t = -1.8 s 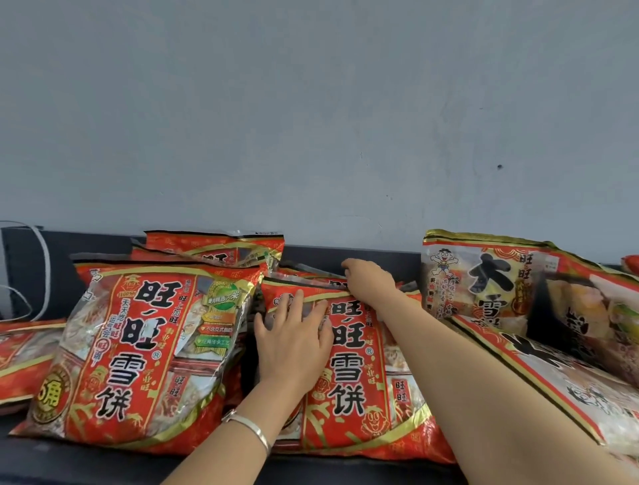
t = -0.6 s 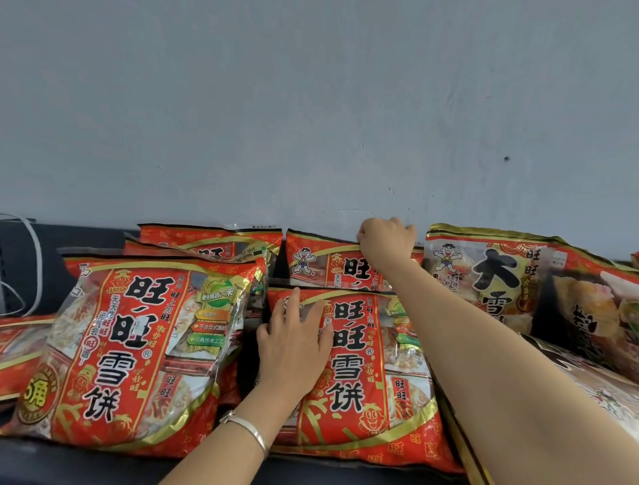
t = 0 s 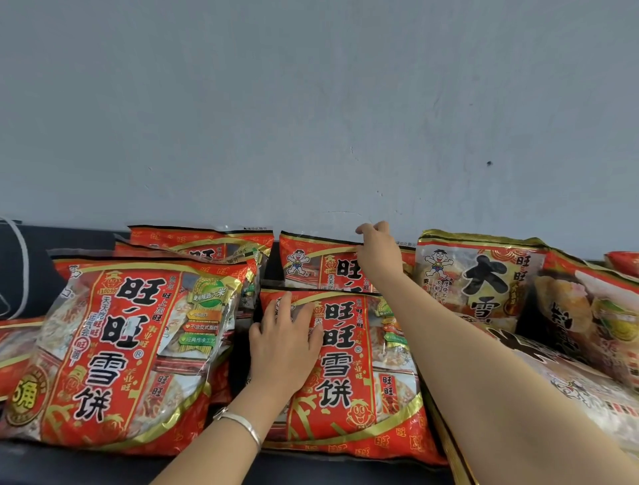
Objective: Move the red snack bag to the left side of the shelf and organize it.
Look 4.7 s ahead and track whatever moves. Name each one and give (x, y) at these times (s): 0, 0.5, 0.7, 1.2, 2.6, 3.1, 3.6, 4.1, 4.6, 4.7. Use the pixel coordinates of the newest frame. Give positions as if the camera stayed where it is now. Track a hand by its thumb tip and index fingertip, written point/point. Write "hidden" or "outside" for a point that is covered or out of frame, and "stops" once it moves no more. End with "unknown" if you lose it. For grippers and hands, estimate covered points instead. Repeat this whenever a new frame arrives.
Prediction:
red rice cracker bag: (344, 375) (343, 371) (344, 374) (344, 376) (330, 341) stops
red rice cracker bag: (337, 268) (343, 256) stops
pale yellow rice cracker bag: (474, 280) (474, 280) (474, 280) (474, 280) (474, 280) (474, 280) (474, 280) (474, 280) (465, 289) (465, 287)
pale yellow rice cracker bag: (569, 385) (569, 385) (569, 385) (569, 385) (569, 385) (536, 385) (613, 404) outside (610, 401) (610, 401)
left hand: (319, 320)/(311, 299) (307, 315)/(288, 300) (305, 316)/(289, 301) (302, 316)/(290, 303) (398, 339)/(397, 302) (501, 380)/(474, 334) (563, 384)/(460, 333) (554, 387)/(467, 336) (485, 289)/(453, 247) (471, 288)/(442, 241)
right hand: (368, 245)/(360, 232) (363, 293)/(359, 291) (356, 290)/(360, 288) (354, 295)/(354, 291) (395, 286)/(392, 262) (522, 351)/(517, 347) (558, 369)/(537, 354) (604, 396)/(567, 374) (499, 274)/(499, 226) (483, 273)/(481, 240)

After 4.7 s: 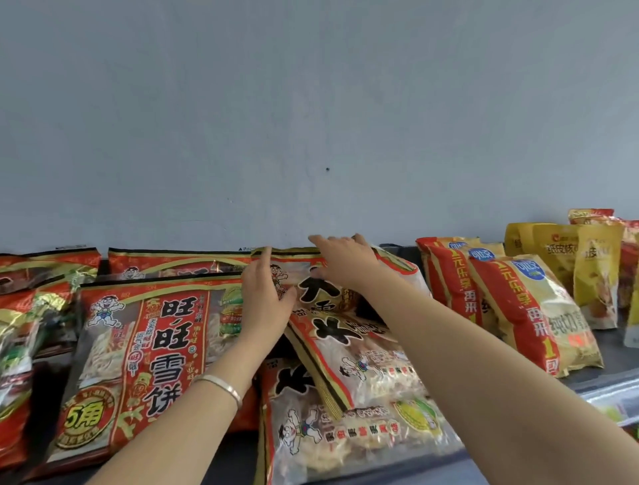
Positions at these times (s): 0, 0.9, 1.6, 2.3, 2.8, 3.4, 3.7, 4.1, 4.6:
pale yellow rice cracker bag: (401, 275) (401, 275) (401, 275) (396, 283) (412, 276) (412, 262) (418, 242) (393, 257) (360, 258)
pale yellow rice cracker bag: (357, 360) (357, 360) (357, 360) (357, 360) (422, 387) (348, 371) (352, 398) (366, 403) (362, 403)
left hand: (296, 283)/(269, 242) (294, 291)/(276, 294) (332, 283)/(331, 276) (353, 319)/(336, 298) (352, 357)/(295, 310) (282, 345)/(274, 305) (290, 370)/(268, 323) (363, 341)/(348, 318) (365, 358)/(337, 339)
right hand: (311, 268)/(312, 238) (320, 259)/(312, 238) (339, 269)/(328, 259) (400, 313)/(420, 285) (424, 310)/(436, 296) (433, 250)/(448, 244) (434, 237)/(455, 229) (417, 244)/(434, 232) (394, 249)/(395, 241)

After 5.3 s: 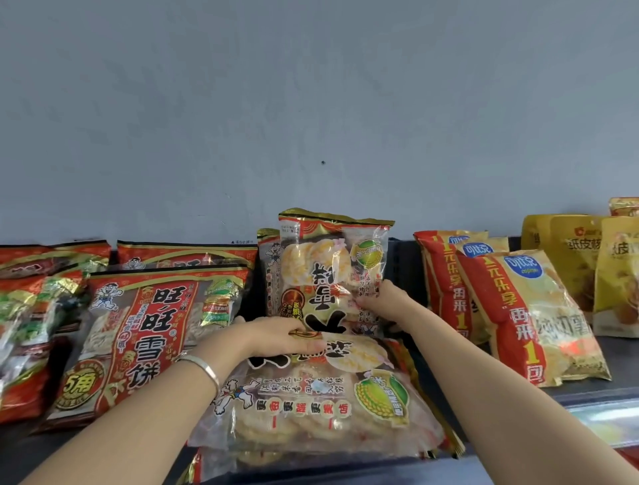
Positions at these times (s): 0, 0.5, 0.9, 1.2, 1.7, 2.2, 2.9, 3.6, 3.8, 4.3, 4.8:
pale yellow rice cracker bag: (332, 275) (324, 273) (325, 267) (343, 261) (316, 275) (302, 225) (312, 273) (286, 278) (276, 271) stops
pale yellow rice cracker bag: (324, 395) (321, 395) (321, 395) (321, 395) (321, 395) (321, 395) (321, 395) (315, 393) (312, 401) (300, 391) (346, 318)
left hand: (334, 342)/(309, 335) (304, 326)/(291, 295) (308, 291)/(288, 269) (327, 260)/(307, 246) (305, 253)/(292, 241) (257, 219)/(221, 217) (299, 296)/(296, 250) (281, 313)/(272, 280) (277, 332)/(264, 297) (275, 309)/(271, 248) (274, 292)/(239, 263)
right hand: (353, 298)/(376, 289) (342, 322)/(357, 306) (346, 310)/(361, 292) (347, 270)/(346, 244) (327, 259)/(302, 230) (333, 218)/(354, 205) (339, 277)/(367, 250) (290, 333)/(307, 325) (297, 327)/(319, 333) (306, 320)/(327, 318) (370, 284)/(374, 280)

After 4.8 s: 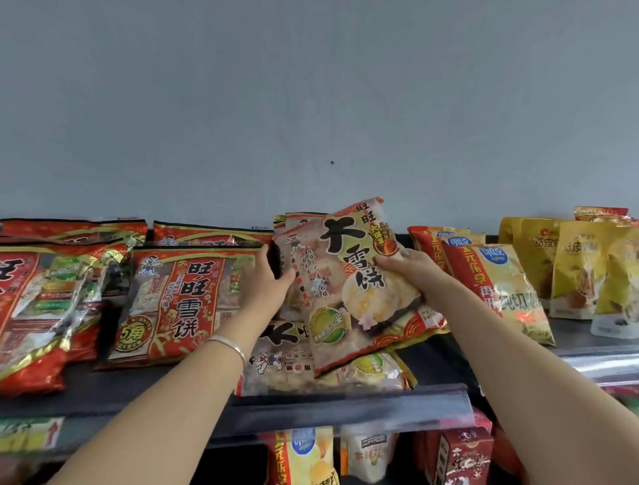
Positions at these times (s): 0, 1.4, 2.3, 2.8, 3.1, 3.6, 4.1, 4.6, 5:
pale yellow rice cracker bag: (354, 285) (360, 258) (415, 237) (401, 245) (409, 231) (409, 218) (339, 301) (336, 305) (340, 307)
pale yellow rice cracker bag: (315, 368) (341, 360) (336, 313) (330, 320) (331, 297) (329, 299) (323, 236) stops
left hand: (295, 266)/(266, 242) (291, 329)/(286, 319) (324, 254)/(317, 223) (345, 367)/(360, 300) (320, 329)/(356, 286) (334, 289)/(332, 284) (328, 323)/(289, 288) (333, 339)/(289, 294) (322, 327)/(287, 296)
right hand: (373, 262)/(375, 260) (380, 245)/(405, 233) (425, 229)/(457, 214) (412, 234)/(444, 220) (420, 224)/(456, 208) (437, 206)/(470, 195) (371, 289)/(389, 278) (360, 307)/(398, 281) (394, 302)/(408, 294)

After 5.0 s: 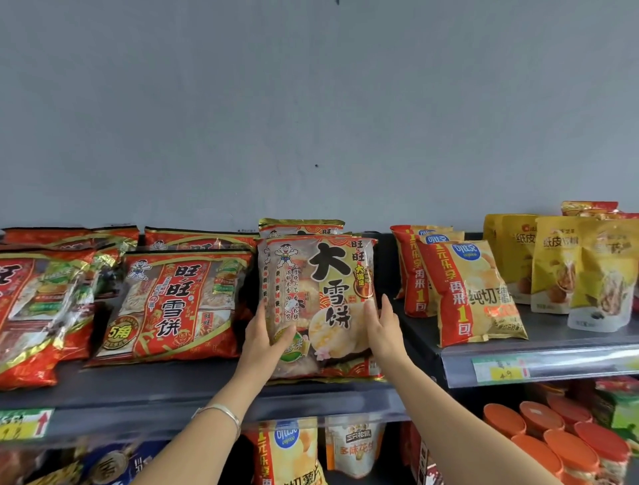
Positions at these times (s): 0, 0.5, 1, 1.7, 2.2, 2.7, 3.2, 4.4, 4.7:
pale yellow rice cracker bag: (302, 223) (302, 223) (312, 224) (295, 225) (287, 225) (309, 224) stops
left hand: (296, 323)/(265, 295) (296, 249)/(280, 225) (294, 223)/(297, 224) (271, 218)/(269, 208) (272, 224)/(268, 217) (231, 246)/(235, 240) (124, 282)/(127, 271) outside outside
right hand: (367, 298)/(384, 291) (364, 229)/(369, 224) (332, 221)/(327, 221) (312, 233)/(320, 234) (300, 229)/(301, 225) (236, 239)/(235, 240) (124, 283)/(132, 285) outside outside

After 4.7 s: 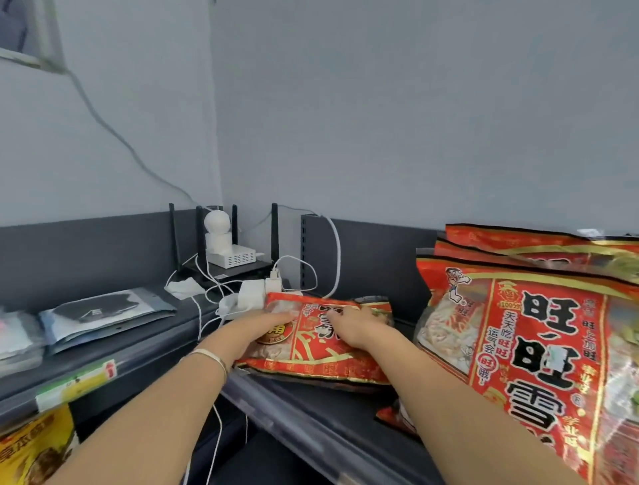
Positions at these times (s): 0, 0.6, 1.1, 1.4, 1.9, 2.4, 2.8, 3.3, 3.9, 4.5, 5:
red rice cracker bag: (315, 340) (297, 286) (383, 261) outside outside outside outside outside stops
red rice cracker bag: (539, 365) (539, 365) (539, 365) (539, 365) (539, 365) (539, 365) (539, 365) (539, 365) (539, 365) (523, 394) (523, 395)
left hand: (304, 316)/(289, 324) (269, 275)/(236, 226) (321, 226)/(288, 203) outside/(586, 240) outside outside outside outside (435, 297)/(407, 269) (467, 290)/(443, 268) (447, 269)/(433, 267)
right hand: (328, 307)/(344, 311) (330, 260)/(375, 263) (447, 207)/(507, 184) outside outside outside outside outside (484, 281)/(510, 244) (444, 263)/(452, 280) (497, 240)/(497, 253)

